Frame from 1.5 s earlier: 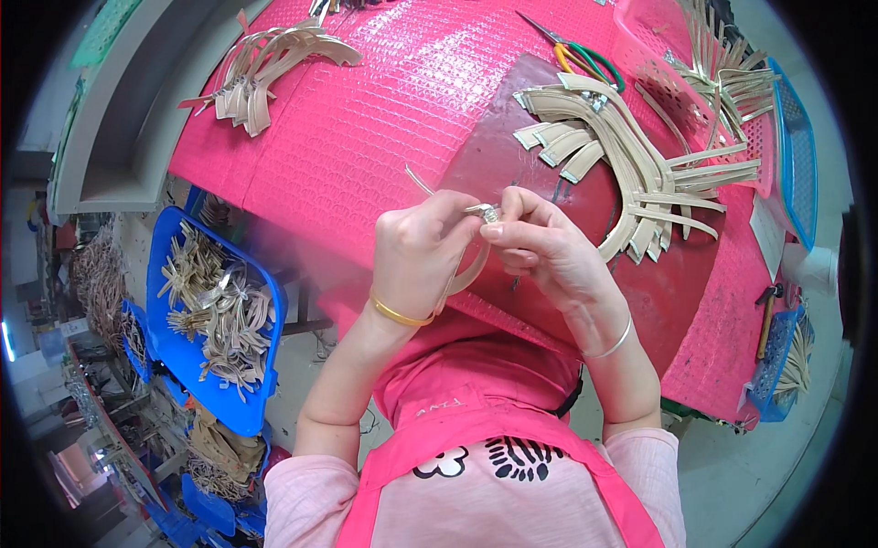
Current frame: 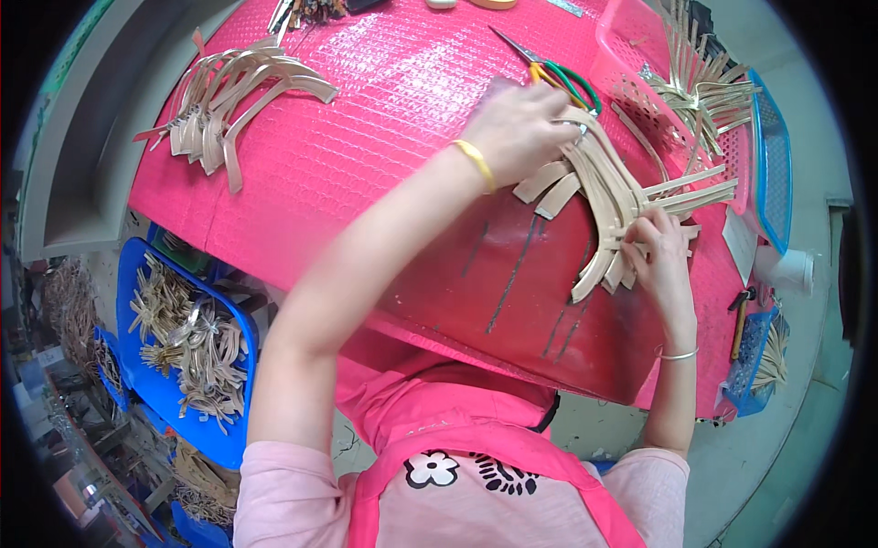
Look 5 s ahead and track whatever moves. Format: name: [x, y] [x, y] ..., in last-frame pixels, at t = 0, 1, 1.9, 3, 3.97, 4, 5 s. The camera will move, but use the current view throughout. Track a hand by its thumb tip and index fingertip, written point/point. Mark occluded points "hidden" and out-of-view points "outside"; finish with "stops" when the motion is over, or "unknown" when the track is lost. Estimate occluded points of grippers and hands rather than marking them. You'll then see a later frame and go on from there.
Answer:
beige branched sandal strap with buckle: [605, 219] [485, 330] [458, 346] [482, 334] [496, 293] [494, 291] [488, 352]
left hand: [547, 144]/[558, 130] [437, 212]/[439, 203] [458, 256]/[471, 242] [497, 292]/[503, 292] [499, 305]/[501, 306] [498, 307]/[496, 303] [466, 288]/[462, 274]
right hand: [631, 251]/[636, 238] [626, 425]/[622, 419] [486, 270]/[462, 274] [515, 307]/[508, 284] [515, 286]/[515, 274] [511, 285]/[510, 273] [493, 285]/[499, 299]

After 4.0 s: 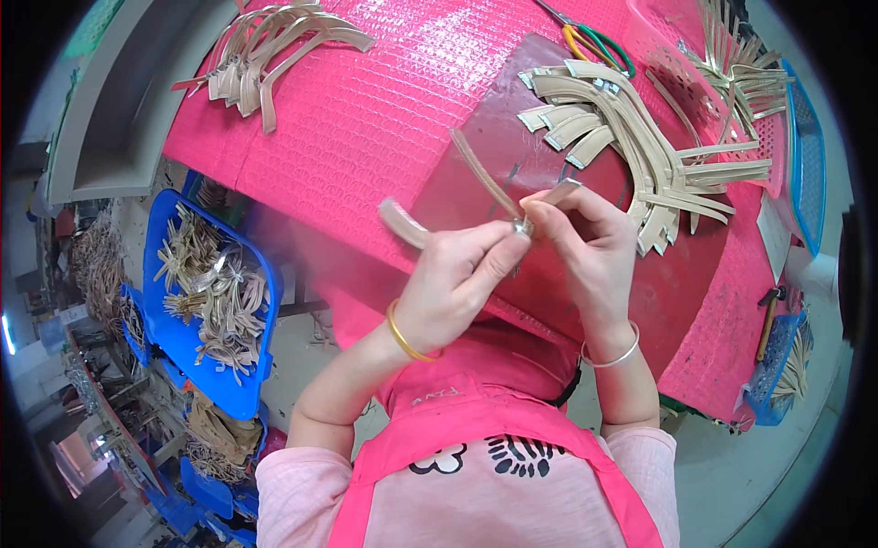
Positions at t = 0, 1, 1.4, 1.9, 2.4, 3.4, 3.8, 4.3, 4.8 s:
beige branched sandal strap with buckle: [513, 215] [504, 282] [510, 278] [469, 213] [281, 68] stops
beige branched sandal strap with buckle: hidden [642, 181] [642, 181] [642, 181] [642, 177] [526, 267] [516, 276] [503, 276] [511, 263]
left hand: [519, 242]/[518, 242] [488, 226]/[484, 212] [483, 239]/[491, 224] [397, 145]/[408, 134] [552, 91]/[575, 83] [487, 170]/[486, 160] [486, 169]/[494, 183] [492, 189]/[505, 171] [470, 185]/[467, 176]
right hand: [534, 221]/[534, 209] [515, 220]/[521, 238] [488, 191]/[492, 207] [447, 84]/[440, 91] [673, 216]/[676, 201] [579, 279]/[557, 276] [516, 217]/[501, 227] [508, 195]/[487, 206] [520, 197]/[494, 203]

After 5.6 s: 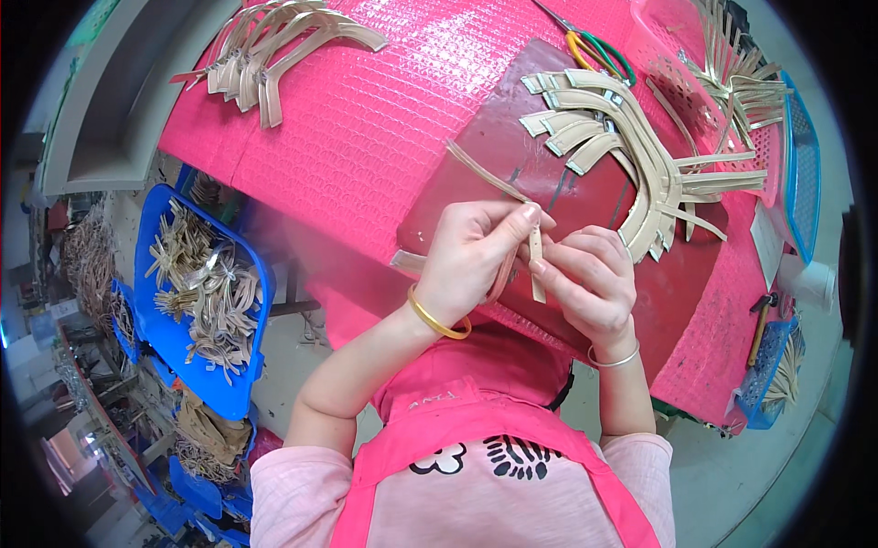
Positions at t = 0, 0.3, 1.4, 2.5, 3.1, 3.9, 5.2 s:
beige branched sandal strap with buckle: [508, 263] [509, 261] [482, 214] [468, 245] [296, 67] stops
beige branched sandal strap with buckle: hidden hidden hidden [652, 187] [651, 185] [589, 263] [506, 298]
left hand: [532, 211]/[548, 224] [520, 208]/[542, 227] [474, 230]/[480, 190] [449, 213]/[470, 180] [519, 74]/[539, 55] [498, 188]/[494, 182] [492, 205]/[500, 202]
right hand: [542, 277]/[541, 262] [538, 278]/[543, 269] [515, 213]/[511, 210] [448, 128]/[458, 146] [669, 214]/[675, 194] [677, 359]/[670, 351] [503, 217]/[485, 231]

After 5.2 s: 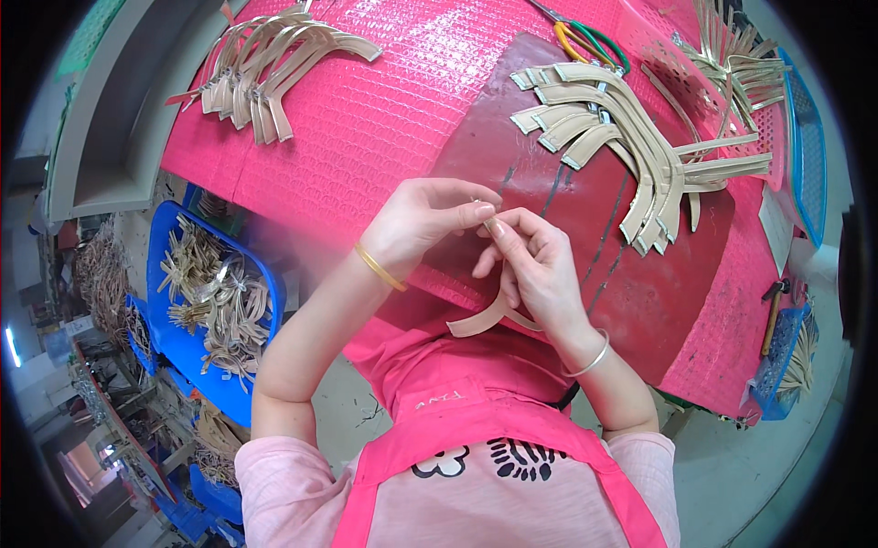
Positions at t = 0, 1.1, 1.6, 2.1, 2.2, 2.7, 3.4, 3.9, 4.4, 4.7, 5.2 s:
beige branched sandal strap with buckle: [499, 304] [475, 275] [483, 282] [487, 273] [486, 274] [460, 226] [463, 280] [465, 256] [288, 82] [295, 81] [295, 81]
beige branched sandal strap with buckle: hidden hidden hidden hidden hidden hidden hidden hidden hidden [659, 156] [612, 232]
left hand: [487, 208]/[496, 204] [428, 195]/[414, 160] [502, 234]/[520, 228] [483, 220]/[513, 230] [481, 222]/[513, 234] [464, 241]/[469, 230] [460, 236]/[452, 222] [452, 239]/[456, 208] [282, 69]/[279, 37] [615, 72]/[625, 50] [510, 132]/[505, 125]
right hand: [498, 220]/[481, 234] [506, 212]/[476, 214] [529, 221]/[520, 202] [524, 283]/[518, 267] [526, 284]/[518, 269] [504, 221]/[497, 216] [486, 223]/[502, 246] [438, 157]/[445, 165] [629, 139]/[624, 118] [679, 169]/[684, 156] [677, 311]/[674, 277]

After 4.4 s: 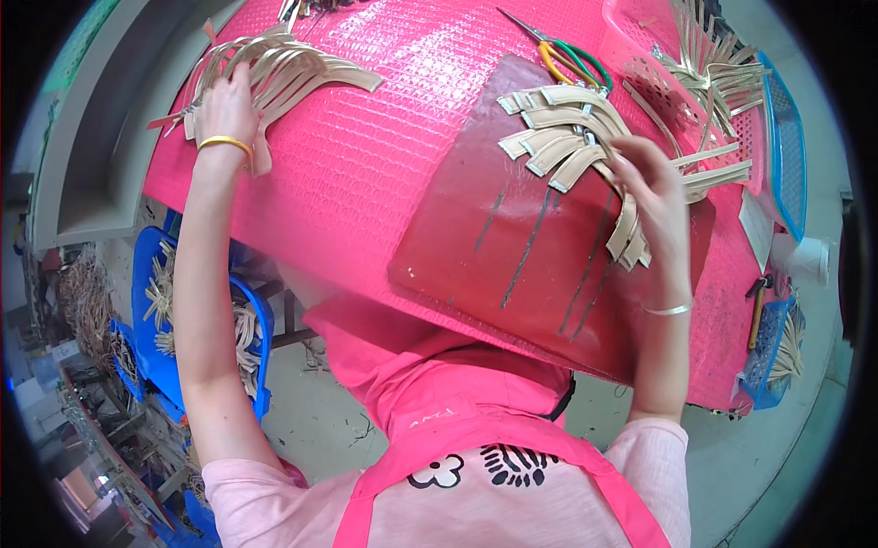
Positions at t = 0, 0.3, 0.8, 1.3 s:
beige branched sandal strap with buckle: hidden [642, 172] [600, 254] [493, 294]
left hand: [265, 94]/[261, 60] [599, 91]/[609, 68] [500, 161]/[494, 154] [475, 183]/[472, 171]
right hand: [614, 159]/[608, 138] [661, 183]/[666, 170] [665, 322]/[660, 290] [619, 379]/[600, 347]

